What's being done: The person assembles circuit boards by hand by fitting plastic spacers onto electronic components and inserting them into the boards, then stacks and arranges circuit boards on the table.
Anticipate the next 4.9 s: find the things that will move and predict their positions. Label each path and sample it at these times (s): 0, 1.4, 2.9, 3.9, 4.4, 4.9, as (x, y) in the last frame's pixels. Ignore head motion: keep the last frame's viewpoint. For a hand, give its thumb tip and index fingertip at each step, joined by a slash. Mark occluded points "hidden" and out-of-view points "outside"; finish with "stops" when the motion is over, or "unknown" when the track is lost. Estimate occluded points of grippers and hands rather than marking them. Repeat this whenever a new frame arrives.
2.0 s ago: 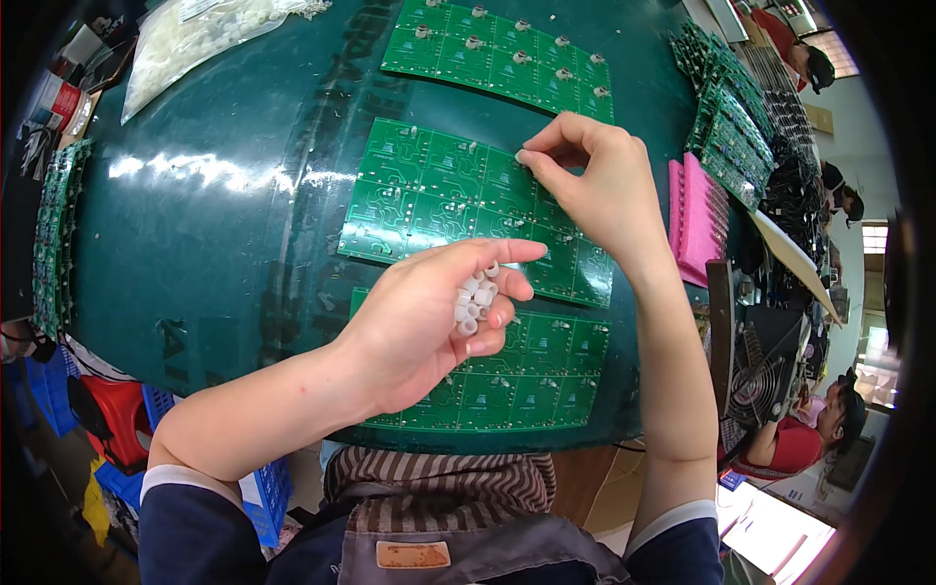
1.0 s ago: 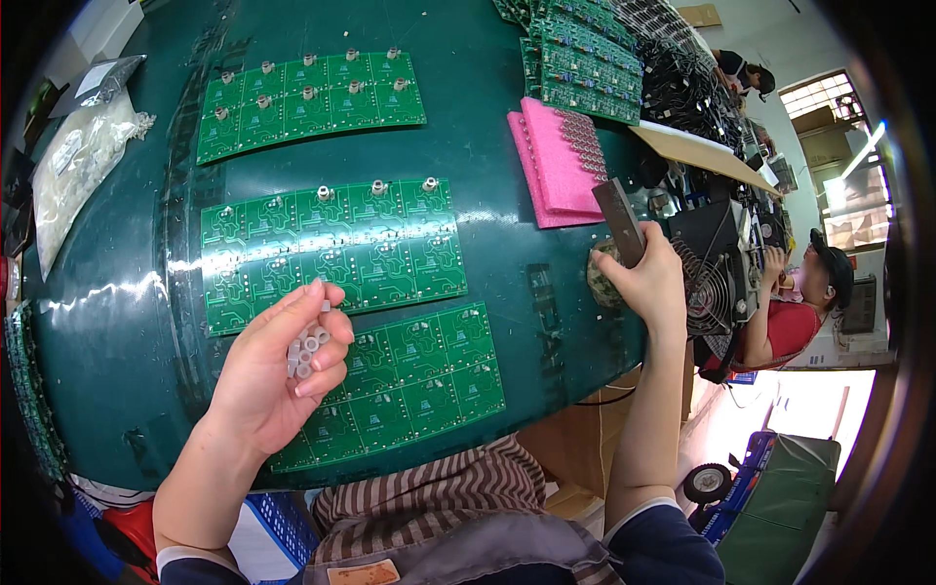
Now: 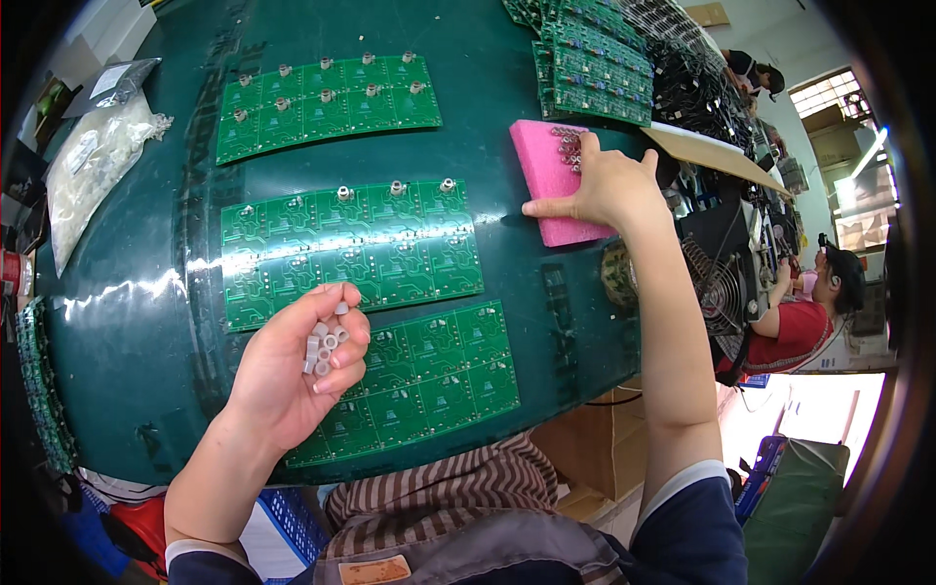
handful of white plastic spacers: (323, 347) (339, 335) (355, 359) (344, 335) stops
pink foam pad holding components: (559, 178) (530, 183) stops
small metal component with spacer: hidden (391, 326) (448, 234) stops
small metal component with spacer: hidden hidden hidden (573, 159) (396, 325) (391, 327)
left hand: (327, 287)/(348, 299) (377, 315)/(393, 306) (362, 290)/(383, 300) (378, 309)/(403, 297) (380, 317)/(405, 304) (388, 322)/(405, 301)
right hand: (531, 208)/(595, 145) (422, 337)/(422, 314) (481, 231)/(477, 220) (584, 160)/(593, 157) (432, 338)/(438, 312) (428, 334)/(433, 313)

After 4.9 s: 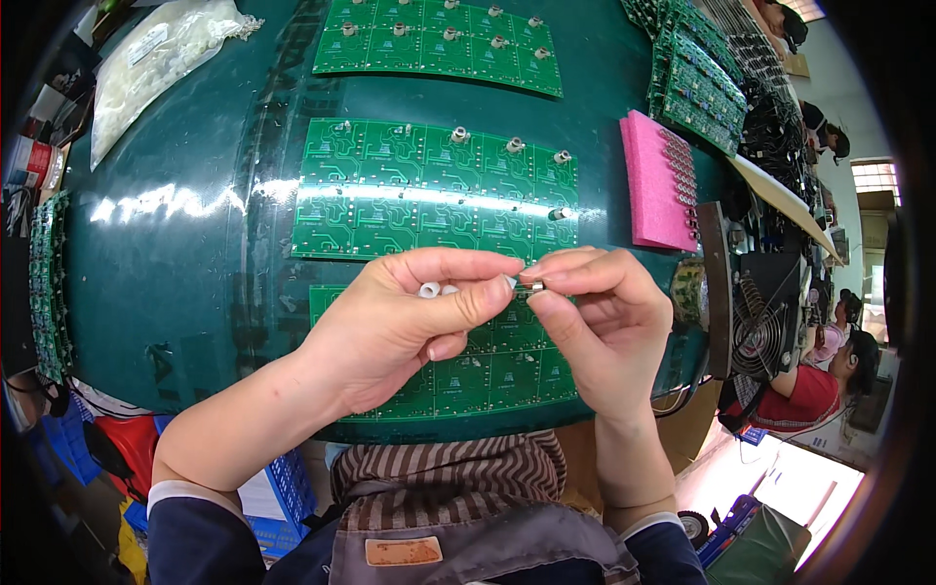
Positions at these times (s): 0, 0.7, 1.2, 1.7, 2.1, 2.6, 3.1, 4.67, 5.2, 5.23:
handful of white plastic spacers: (434, 291) (440, 289) (441, 300) (427, 310) (423, 287) (421, 301) (422, 274) (469, 335) (472, 322) (473, 324)
small metal component with spacer: (534, 287) (533, 227) (518, 195) (517, 197) (512, 198) stops
small metal component with spacer: hidden hidden hidden hidden hidden hidden (679, 156) (459, 191) stops
left hand: (494, 282)/(512, 264) (490, 265)/(501, 254) (456, 236)/(486, 244) (461, 239)/(491, 243) (437, 230)/(476, 230) (442, 218)/(470, 243) (478, 247)/(495, 247) (499, 284)/(531, 291) (493, 273)/(536, 305) (497, 279)/(538, 312)
right hand: (532, 304)/(549, 283) (545, 240)/(549, 228) (534, 196)/(536, 192) (536, 194)/(536, 188) (529, 201)/(533, 194) (578, 202)/(586, 192) (680, 166)/(686, 161) (487, 188)/(481, 178) (482, 195)/(482, 189) (483, 196)/(485, 190)

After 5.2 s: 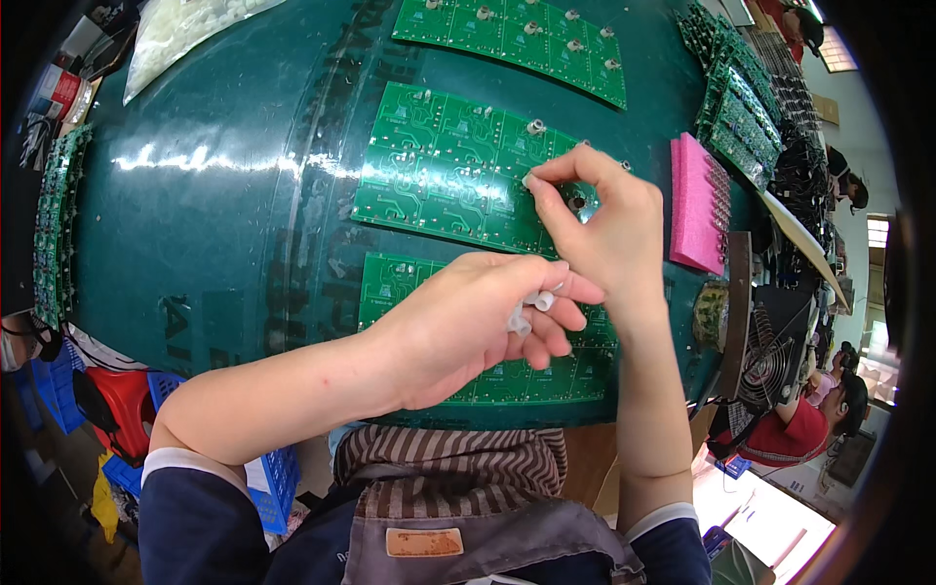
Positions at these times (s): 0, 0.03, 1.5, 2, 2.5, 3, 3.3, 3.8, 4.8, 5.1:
handful of white plastic spacers: (528, 312) (530, 314) (496, 260) (492, 255) (490, 255) (516, 286) (524, 298) (520, 295) (509, 260) (493, 252)
small metal component with spacer: hidden hidden (705, 159) (588, 258) (583, 257) (497, 106) (481, 97) (480, 103) stops
small metal component with spacer: hidden hidden hidden hidden hidden hidden hidden hidden (699, 153) (651, 178)
left hand: (559, 266)/(589, 303) (563, 272)/(591, 310) (554, 241)/(569, 242) (549, 227)/(568, 237) (552, 235)/(565, 235) (537, 220)/(563, 242) (546, 241)/(569, 249) (542, 238)/(575, 254) (557, 245)/(575, 251) (542, 232)/(557, 235)
right hand: (547, 189)/(548, 183) (548, 190)/(551, 185) (708, 163)/(708, 162) (580, 276)/(598, 253) (582, 272)/(594, 247) (520, 112)/(518, 100) (502, 95)/(501, 88) (496, 102)/(499, 95) (702, 157)/(704, 154) (663, 181)/(663, 166)

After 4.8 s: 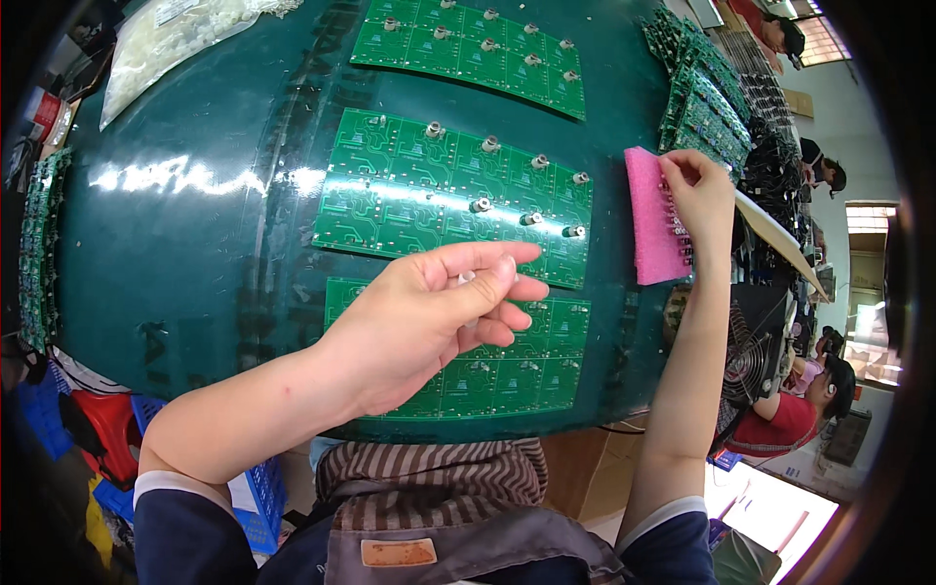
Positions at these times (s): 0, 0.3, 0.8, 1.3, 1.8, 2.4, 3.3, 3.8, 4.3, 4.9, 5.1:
handful of white plastic spacers: (465, 278) (450, 270) (447, 271) (472, 303) (504, 394) hidden hidden hidden hidden (462, 281) (458, 275)
small metal component with spacer: (663, 158) (606, 189) (543, 258) (518, 207) (426, 182) (423, 194) stops
small metal component with spacer: hidden hidden hidden hidden hidden hidden (662, 178) (538, 277) (539, 271) (538, 271) (528, 263)
left hand: (510, 261)/(532, 264) (495, 249)/(513, 250) (500, 247)/(520, 239) (503, 247)/(533, 250) (554, 332)/(569, 365) (579, 386)/(571, 402) (511, 259)/(527, 248) (511, 264)/(523, 251) (507, 255)/(522, 245) (515, 265)/(523, 251) (513, 253)/(513, 239)
right hand: (666, 161)/(668, 158) (621, 190)/(621, 174) (543, 271)/(556, 247) (525, 225)/(530, 208) (445, 184)/(453, 176) (447, 196)/(452, 186) (663, 190)/(666, 181) (550, 286)/(558, 264) (553, 283)/(561, 264) (552, 280)/(555, 261) (540, 277)/(541, 253)

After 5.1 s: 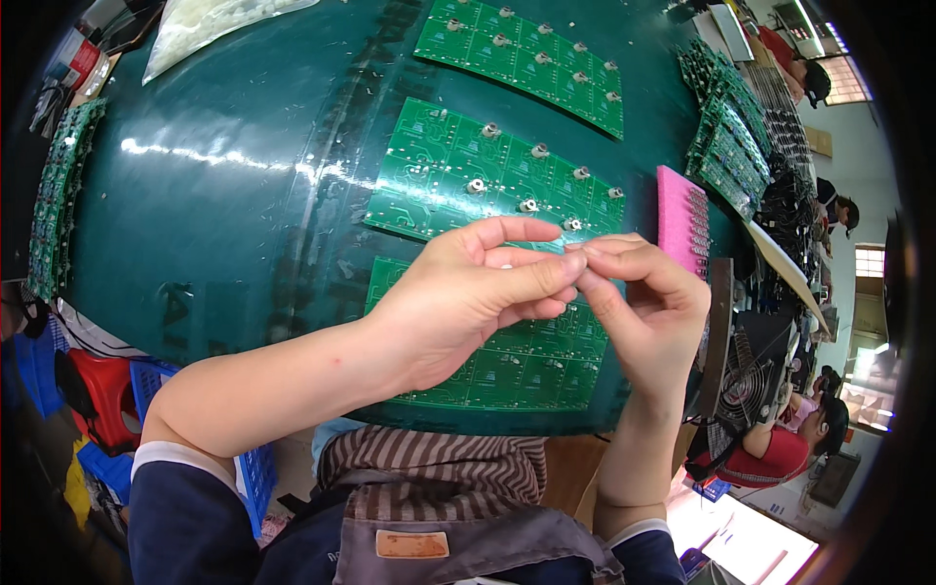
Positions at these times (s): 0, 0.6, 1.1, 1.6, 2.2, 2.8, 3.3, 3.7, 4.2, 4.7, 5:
handful of white plastic spacers: (506, 268) (543, 316) hidden hidden hidden (504, 289) (488, 306) (474, 322) (427, 302) (401, 339) (388, 358)
small metal component with spacer: (581, 260) (444, 104) (438, 104) (431, 108) (437, 107) stops
small metal component with spacer: hidden hidden hidden hidden hidden hidden (690, 197) (556, 313) (521, 288) (446, 190) (436, 158)
left hand: (563, 251)/(557, 241) (558, 280)/(564, 277) (584, 289)/(590, 315) (588, 311)/(594, 328) (586, 308)/(593, 324) (562, 281)/(568, 295) (508, 265)/(520, 258) (509, 306)/(527, 283) (485, 298)/(498, 267) (415, 289)/(450, 274) (391, 320)/(439, 311)
right hand: (580, 278)/(586, 255) (463, 106)/(461, 96) (454, 105)/(456, 97) (453, 108)/(454, 104) (451, 106)/(456, 99) (664, 167)/(667, 158) (698, 201)/(702, 198) (575, 331)/(583, 310) (531, 306)/(541, 286) (463, 200)/(464, 192) (445, 151)/(446, 145)

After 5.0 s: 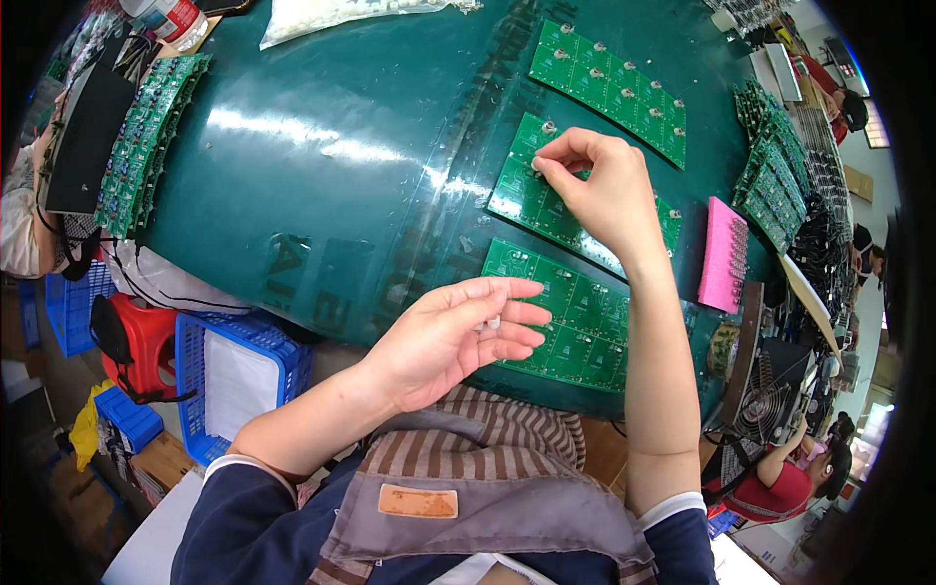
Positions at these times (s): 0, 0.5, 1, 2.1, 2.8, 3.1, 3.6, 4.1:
green circuit board panel: (573, 205) (573, 205) (573, 205) (589, 202) (591, 146) (597, 121) stops
green circuit board panel: (556, 322) (556, 322) (548, 315) (567, 301) (583, 236) (591, 206) stops
green circuit board panel: (613, 92) (613, 92) (613, 92) (613, 92) (626, 86) (631, 71) (647, 68) (624, 68)
small metal component with spacer: (621, 172) (621, 172) (621, 172) (621, 172) (625, 115) (627, 91) stops
small metal component with spacer: (665, 252) (665, 252) (665, 252) (665, 252) (669, 189) (671, 165) stops
small metal component with spacer: (639, 234) (639, 234) (639, 234) (639, 234) (643, 169) (644, 145) stops
small metal component with spacer: (610, 215) (610, 215) (610, 215) (610, 215) (616, 149) (619, 124) stops
small metal component with spacer: (586, 150) (586, 150) (586, 150) (586, 150) (593, 95) (598, 71) stops
small metal component with spacer: (573, 193) (573, 193) (573, 193) (573, 193) (581, 127) (584, 101) stops
small metal component with spacer: (548, 127) (548, 127) (548, 127) (548, 127) (561, 73) (568, 50) stops
small metal component with spacer: (537, 165) (533, 167) (532, 168) (524, 168) (536, 105) (544, 78) stops
small metal component with spacer: hidden hidden hidden hidden (730, 246) (738, 244) (685, 234) hidden
left hand: (502, 289)/(533, 289) (492, 317)/(527, 318) (540, 383)/(552, 362) (531, 360)/(557, 336) (551, 286)/(570, 262) (556, 250)/(573, 229) (567, 227)/(570, 207) (549, 45)/(539, 34)
right hand: (549, 162)/(548, 156) (546, 164)/(546, 157) (545, 170)/(549, 167) (735, 248)/(742, 241) (733, 251)/(738, 253) (740, 249)/(744, 251) (689, 244)/(695, 242) unknown

